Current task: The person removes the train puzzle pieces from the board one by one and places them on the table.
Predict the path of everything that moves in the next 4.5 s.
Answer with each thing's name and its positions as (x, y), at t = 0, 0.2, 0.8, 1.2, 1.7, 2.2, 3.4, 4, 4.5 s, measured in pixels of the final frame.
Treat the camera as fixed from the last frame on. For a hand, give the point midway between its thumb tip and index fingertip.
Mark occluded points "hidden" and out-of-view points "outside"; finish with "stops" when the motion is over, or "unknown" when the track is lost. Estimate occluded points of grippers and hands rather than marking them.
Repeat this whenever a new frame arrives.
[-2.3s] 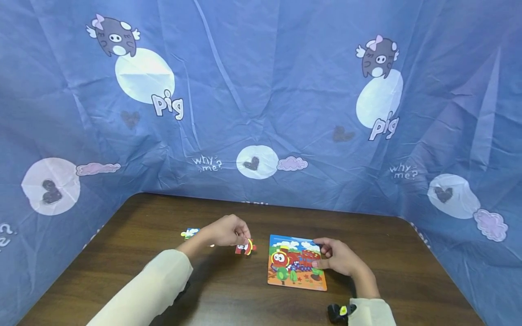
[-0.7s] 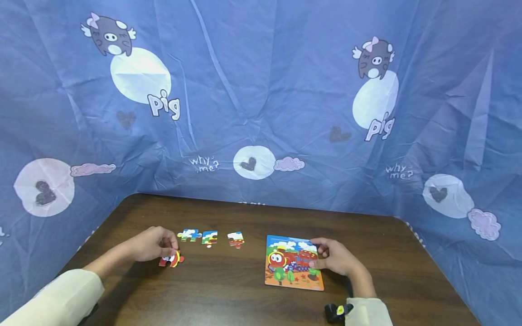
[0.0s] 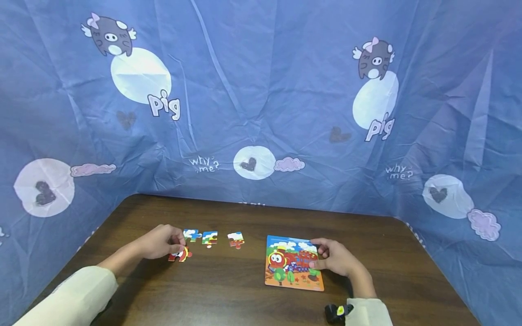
left hand: (186, 246) (188, 244) (203, 237) (226, 233) (255, 239) (275, 246) (283, 256) stops

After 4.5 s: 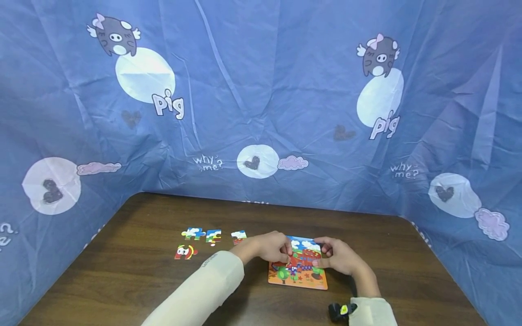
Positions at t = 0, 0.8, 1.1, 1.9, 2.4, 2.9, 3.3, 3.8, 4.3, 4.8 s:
red puzzle piece with blue wheel tab: (294, 261) (294, 260) (294, 260) (283, 246) (244, 245) (218, 246) (207, 249) (202, 250) (206, 254) (206, 256)
left hand: (286, 254) (286, 257) (287, 252) (276, 237) (240, 237) (217, 237) (208, 240) (202, 242) (204, 245) (210, 244)

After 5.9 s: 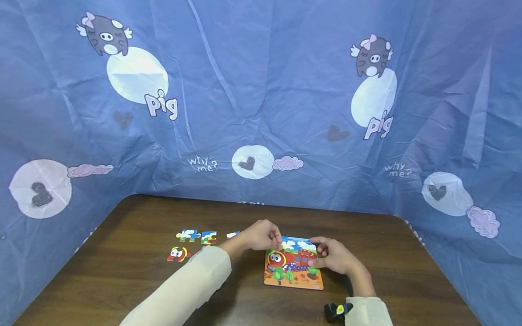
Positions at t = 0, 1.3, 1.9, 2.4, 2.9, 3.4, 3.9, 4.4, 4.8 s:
puzzle piece with red train carriage: (308, 260) (308, 260) (308, 260) (308, 260) (306, 256) (303, 250) (299, 250) (286, 250) (274, 252)
left hand: (276, 243) (297, 256) (297, 256) (297, 255) (297, 251) (297, 250) (291, 245) (277, 243) (264, 244)

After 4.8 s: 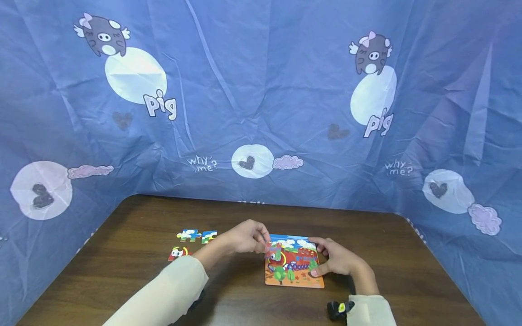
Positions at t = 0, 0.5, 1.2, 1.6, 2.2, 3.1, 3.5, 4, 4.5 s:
puzzle piece with red train carriage: (274, 251) (258, 253) (229, 257) (228, 258) (228, 264) stops
left hand: (264, 243) (251, 245) (224, 249) (223, 249) (228, 249) (262, 259) (276, 265) stops

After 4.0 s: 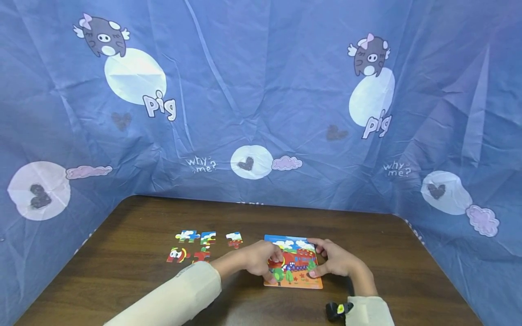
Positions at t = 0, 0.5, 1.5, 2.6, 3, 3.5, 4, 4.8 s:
orange corner puzzle piece with green tree: (275, 276) (275, 275) (275, 273) (262, 264) (244, 263) (215, 270) (190, 276) (168, 279)
left hand: (276, 267) (275, 267) (274, 262) (259, 249) (242, 248) (216, 254) (195, 258) (176, 262)

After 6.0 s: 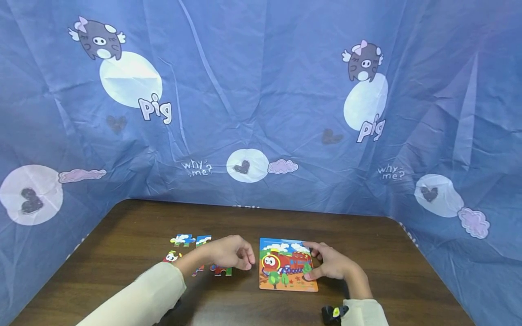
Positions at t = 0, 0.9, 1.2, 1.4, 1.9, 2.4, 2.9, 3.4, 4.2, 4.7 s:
orange puzzle piece with tree and wheels: (288, 279) (288, 279) (288, 279) (289, 279) (290, 278) (288, 276) (281, 274) (264, 271) (229, 269) (203, 283)
left hand: (250, 261) (280, 270) (281, 272) (282, 272) (282, 270) (280, 270) (274, 267) (258, 264) (225, 262) (204, 270)

